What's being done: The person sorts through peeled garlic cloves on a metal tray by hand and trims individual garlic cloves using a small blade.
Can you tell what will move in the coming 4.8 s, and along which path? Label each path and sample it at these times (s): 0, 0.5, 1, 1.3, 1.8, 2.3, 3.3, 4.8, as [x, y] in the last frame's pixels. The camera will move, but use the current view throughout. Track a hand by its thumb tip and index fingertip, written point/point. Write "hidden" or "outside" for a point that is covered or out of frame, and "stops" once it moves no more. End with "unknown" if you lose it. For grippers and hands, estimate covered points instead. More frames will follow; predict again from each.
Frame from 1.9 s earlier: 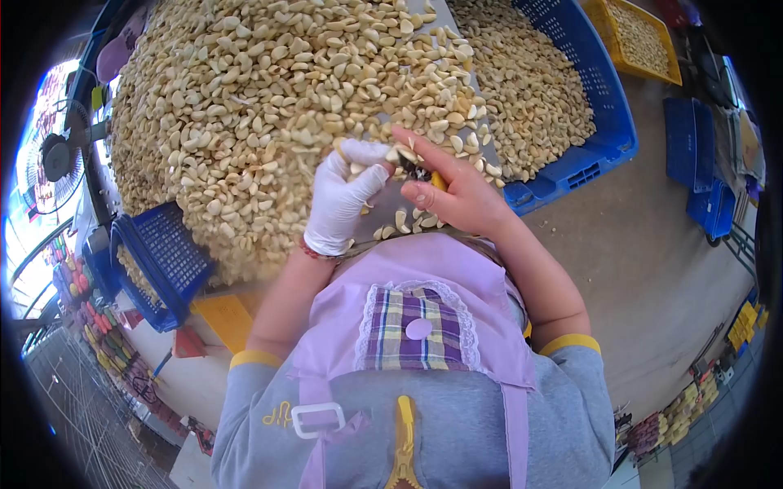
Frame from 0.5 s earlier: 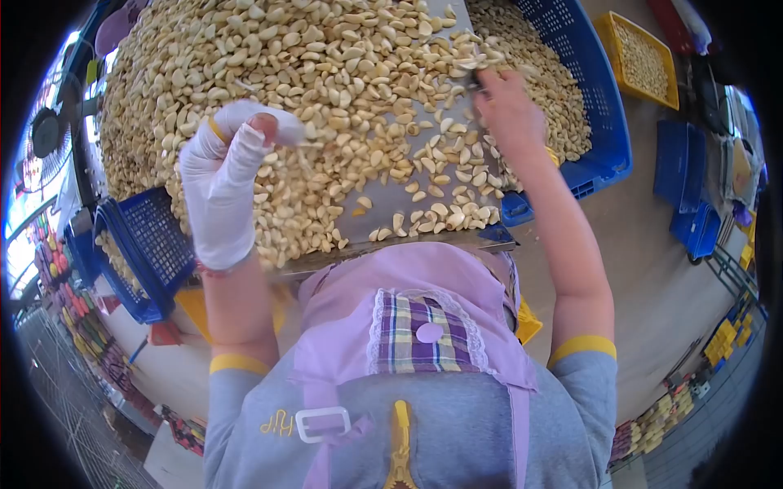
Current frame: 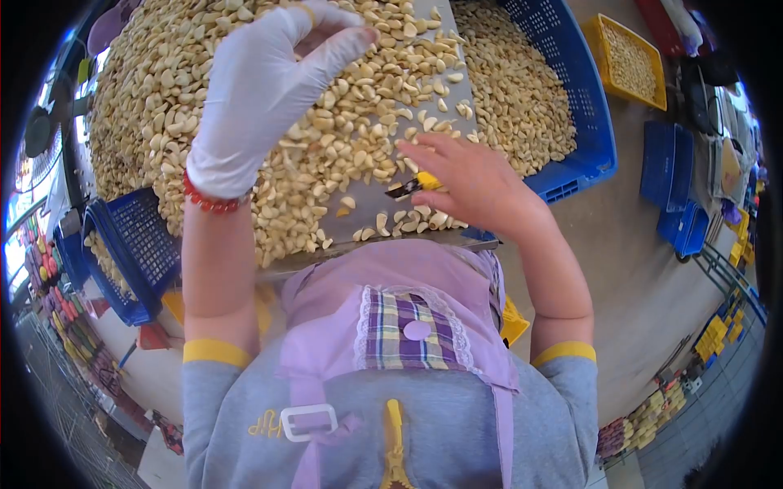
yellow utility knife: [431, 181] [435, 174] [435, 174] [435, 174] [435, 174] [429, 181] [438, 184] [450, 186]
handful of peeled garlic cloves: hidden hidden hidden hidden hidden hidden [408, 150] [383, 136]
left hand: [363, 40]/[354, 32] [422, 124]/[428, 111] [406, 104]/[397, 105] [403, 118]/[402, 112] [370, 80]/[390, 58] [338, 70]/[334, 56] [402, 162]/[398, 147] [389, 138]/[395, 133]
right hand: [421, 197]/[406, 142] [555, 415]/[576, 419] unknown

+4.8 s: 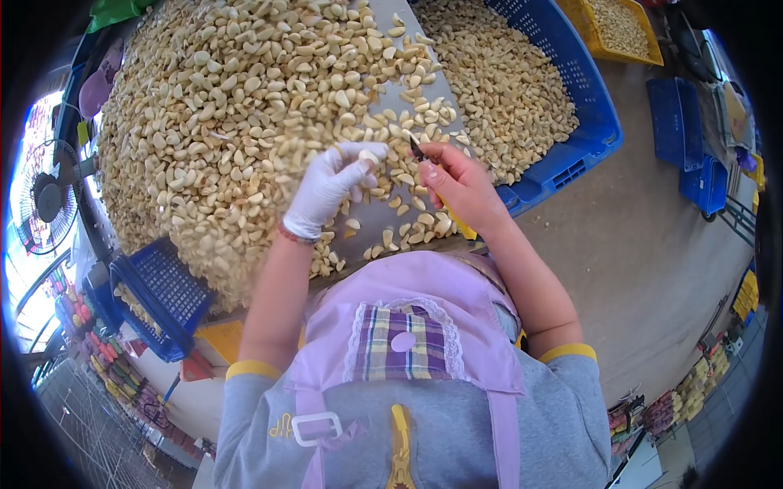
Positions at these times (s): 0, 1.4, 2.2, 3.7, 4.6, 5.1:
yellow utility knife: [444, 193] [464, 193] [488, 185] [478, 186] stops
handful of peeled garlic cloves: [367, 158] hidden [322, 132] [323, 125] [340, 113] [349, 107]
left hand: [371, 159]/[379, 152] [345, 124]/[338, 113] [317, 110]/[346, 109] [313, 112]/[330, 101] [369, 88]/[362, 70] [374, 109]/[362, 104]
right hand: [422, 167]/[413, 154] [451, 148]/[438, 129] [488, 135]/[474, 115] [471, 136]/[455, 127] [461, 134]/[445, 127] [473, 133]/[456, 124]

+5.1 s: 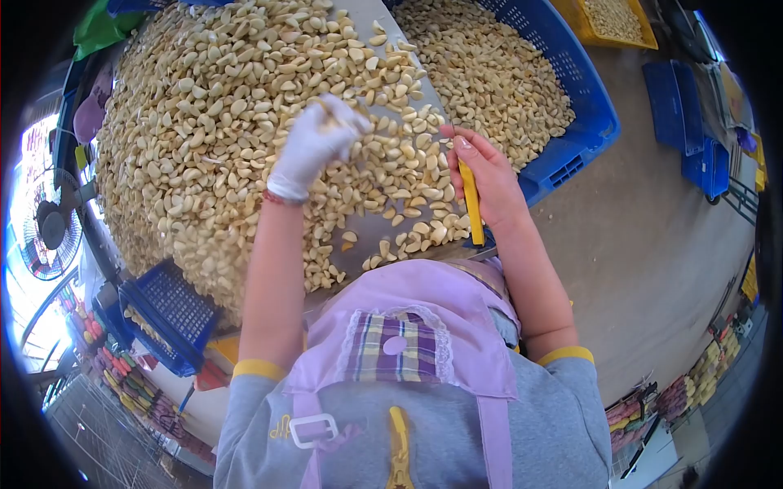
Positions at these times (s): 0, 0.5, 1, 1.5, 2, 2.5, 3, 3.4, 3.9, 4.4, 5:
yellow utility knife: [469, 189] [468, 194] [435, 181] [442, 193] [459, 193] [464, 198] [460, 203] [470, 204] [434, 198] [435, 225] [458, 206]
handful of peeled garlic cloves: [333, 125] [354, 135] [377, 147] [382, 157] hidden hidden hidden hidden [368, 155] [363, 175] [121, 320]
left hand: [359, 125]/[346, 120] [338, 76]/[332, 68] [377, 149]/[381, 130] [392, 164]/[388, 151] [361, 61]/[349, 45] [363, 72]/[357, 63] [348, 63]/[347, 42] [371, 68]/[372, 57] [388, 164]/[383, 134] [382, 182]/[381, 148] [109, 319]/[101, 305]
right hand: [460, 141]/[443, 133] [456, 146]/[439, 138] [411, 182]/[409, 138] [417, 173]/[410, 138] [448, 145]/[433, 124] [452, 149]/[436, 129] [446, 157]/[430, 139] [462, 156]/[446, 136] [408, 189]/[404, 137] [412, 192]/[396, 151] [451, 161]/[437, 130]

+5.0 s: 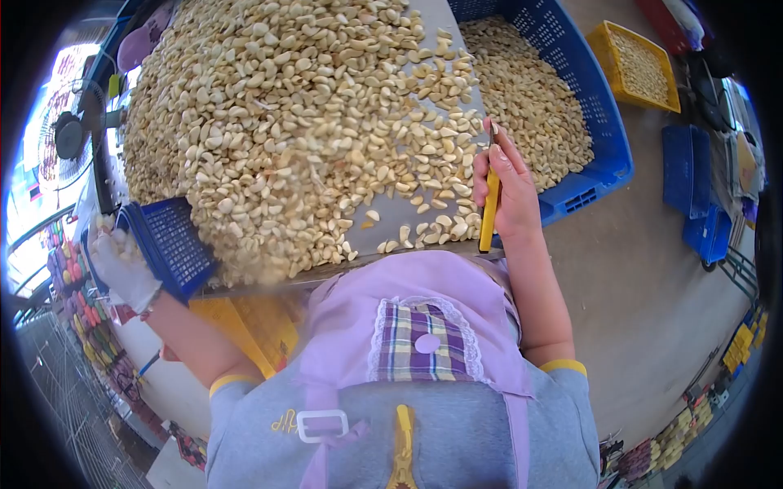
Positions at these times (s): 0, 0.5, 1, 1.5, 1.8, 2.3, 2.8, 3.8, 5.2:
yellow utility knife: [492, 196] [482, 193] [492, 190] [484, 172] [468, 199] [523, 148] [482, 134] [533, 165] [537, 175]
left hand: [104, 228]/[99, 213] [301, 209]/[264, 149] [448, 116]/[457, 81] [326, 79]/[320, 60] [373, 104]/[371, 86] [372, 95]/[373, 87] [369, 179]/[362, 169] [380, 168]/[383, 162] [431, 137]/[430, 132]
right hand: [494, 152]/[484, 126] [481, 148]/[468, 127] [497, 143]/[482, 126] [463, 161]/[472, 125] [431, 196]/[417, 167] [506, 137]/[522, 111] [447, 119]/[443, 89] [510, 135]/[523, 122] [520, 136]/[525, 126]

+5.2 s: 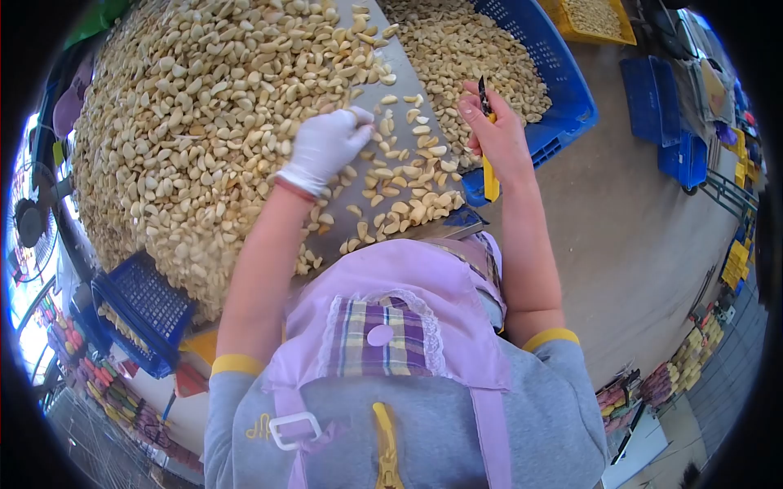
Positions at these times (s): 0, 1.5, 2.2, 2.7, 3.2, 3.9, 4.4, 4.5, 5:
yellow utility knife: [489, 141] [450, 164] [417, 160] [391, 190] [422, 182] [426, 180] [425, 182] [425, 180] [398, 171]
handful of peeled garlic cloves: hidden hidden [309, 153] [328, 188] [301, 172] [269, 154] [292, 161] [297, 163] [321, 171]
left hand: [365, 125]/[364, 120] [295, 132]/[293, 119] [301, 150]/[311, 140] [314, 191]/[317, 179] [309, 150]/[309, 139] [271, 140]/[281, 124] [293, 131]/[289, 122] [308, 147]/[306, 138] [315, 164]/[327, 162]
right hand: [462, 103]/[467, 90] [424, 130]/[412, 109] [382, 156]/[373, 126] [351, 193]/[330, 154] [385, 146]/[372, 122] [393, 139]/[379, 123] [395, 136]/[379, 123] [395, 137]/[379, 124] [363, 172]/[354, 133]

